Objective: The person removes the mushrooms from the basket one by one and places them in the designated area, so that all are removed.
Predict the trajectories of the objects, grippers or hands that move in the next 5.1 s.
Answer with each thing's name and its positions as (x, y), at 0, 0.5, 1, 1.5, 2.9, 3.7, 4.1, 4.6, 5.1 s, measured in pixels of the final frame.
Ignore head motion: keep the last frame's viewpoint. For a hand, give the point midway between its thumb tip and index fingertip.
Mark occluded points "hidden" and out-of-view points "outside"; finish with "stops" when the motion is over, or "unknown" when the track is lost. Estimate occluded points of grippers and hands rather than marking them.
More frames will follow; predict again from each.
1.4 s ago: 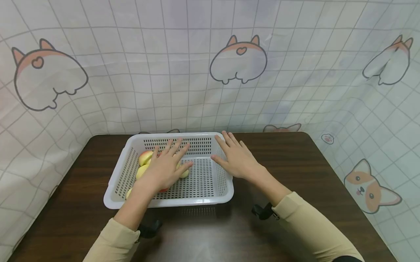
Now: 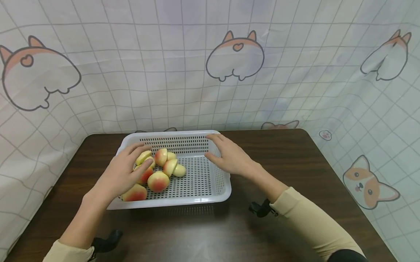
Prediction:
left hand: (155, 154) (142, 154) (127, 157) (123, 163) stops
right hand: (206, 145) (202, 148) (197, 149) (190, 155) (182, 159) (173, 166) (176, 164) stops

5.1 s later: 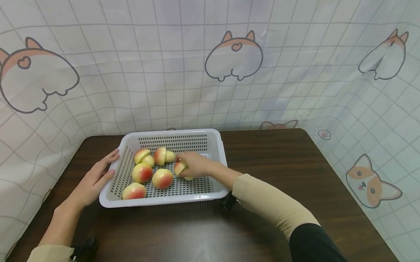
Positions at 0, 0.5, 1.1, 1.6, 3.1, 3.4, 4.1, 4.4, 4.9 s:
yellow toy mushroom with red-tipped cap: (182, 170) (182, 169) (185, 165) (190, 159) (221, 144) (227, 144) (235, 149) (238, 152) (238, 152)
left hand: (121, 162) (121, 162) (121, 163) (121, 163) (115, 162) stops
right hand: (179, 167) (178, 166) (181, 163) (187, 155) (216, 138) (222, 138) (231, 143) (233, 145) (233, 147)

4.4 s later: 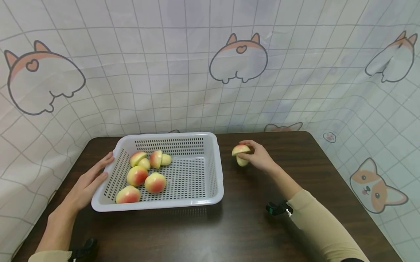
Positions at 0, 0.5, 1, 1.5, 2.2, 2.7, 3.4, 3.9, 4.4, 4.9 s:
right hand: (237, 148) (237, 149) (236, 149) (242, 149) (238, 149) (238, 150) (234, 150) (238, 145) (231, 135) (214, 130)

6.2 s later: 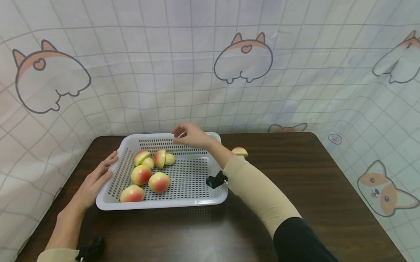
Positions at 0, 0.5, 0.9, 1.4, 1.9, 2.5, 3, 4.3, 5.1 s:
yellow toy mushroom with red-tipped cap: (163, 159) (163, 159) (163, 159) (164, 160) (166, 165) (170, 167) (170, 169) (174, 161) (180, 155)
right hand: (174, 138) (168, 147) (167, 154) (168, 158) (171, 159) (169, 163) (166, 165) (169, 158) (175, 153)

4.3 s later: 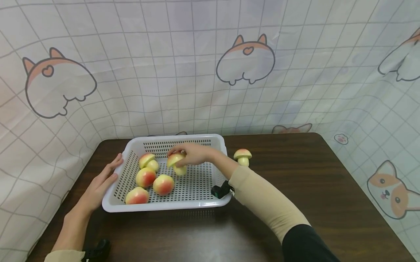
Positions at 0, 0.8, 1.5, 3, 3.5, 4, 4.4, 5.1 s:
yellow toy mushroom with red-tipped cap: (177, 163) (184, 157) (195, 155) (230, 155) (245, 157) (256, 159) (261, 159) (266, 158)
right hand: (173, 160) (178, 154) (190, 152) (224, 151) (238, 154) (249, 154) (255, 154) (260, 152)

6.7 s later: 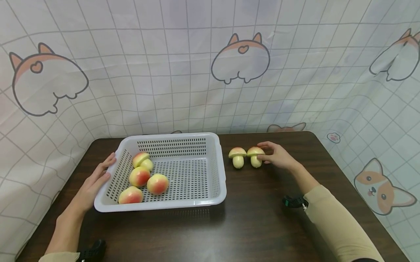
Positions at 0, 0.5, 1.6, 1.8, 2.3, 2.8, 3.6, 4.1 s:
right hand: (255, 150) (258, 147) (227, 134) (218, 135) (198, 141) (180, 151) (161, 167) (161, 176)

